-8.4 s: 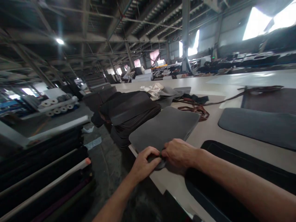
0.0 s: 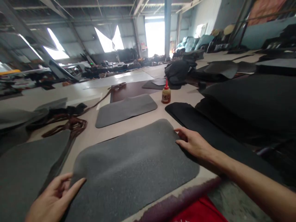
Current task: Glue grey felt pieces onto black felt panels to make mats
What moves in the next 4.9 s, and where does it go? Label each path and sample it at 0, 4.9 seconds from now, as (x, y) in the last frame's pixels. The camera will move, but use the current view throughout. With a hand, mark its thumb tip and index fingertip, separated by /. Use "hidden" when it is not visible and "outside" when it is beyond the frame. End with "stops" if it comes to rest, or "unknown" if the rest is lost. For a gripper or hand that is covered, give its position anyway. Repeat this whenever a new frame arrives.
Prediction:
grey felt piece: (134, 170) (125, 171)
left hand: (84, 177)/(74, 177) (111, 205)/(110, 187)
right hand: (177, 141)/(173, 132) (177, 134)/(177, 132)

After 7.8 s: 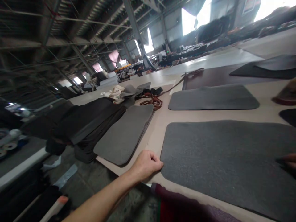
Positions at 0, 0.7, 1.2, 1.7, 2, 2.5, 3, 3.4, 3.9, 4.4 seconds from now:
grey felt piece: (227, 160) (225, 160) (222, 153) (220, 152) (218, 153) (221, 155) (220, 156) (222, 156) (203, 157) (211, 159)
left hand: (160, 165)/(159, 168) (158, 166)/(159, 166) (158, 166)/(160, 167) (158, 167)/(158, 167) (154, 164)/(153, 160) (159, 170)/(156, 165) (198, 187)/(189, 157) (196, 195)/(173, 152) unknown

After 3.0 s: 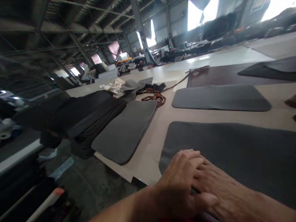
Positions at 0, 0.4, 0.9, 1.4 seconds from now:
grey felt piece: (229, 159) (231, 159) (208, 159) (220, 162)
left hand: (208, 193)/(198, 160) (202, 200)/(179, 153) unknown
right hand: (189, 198)/(172, 178) (194, 200)/(174, 167) outside/(277, 179) outside

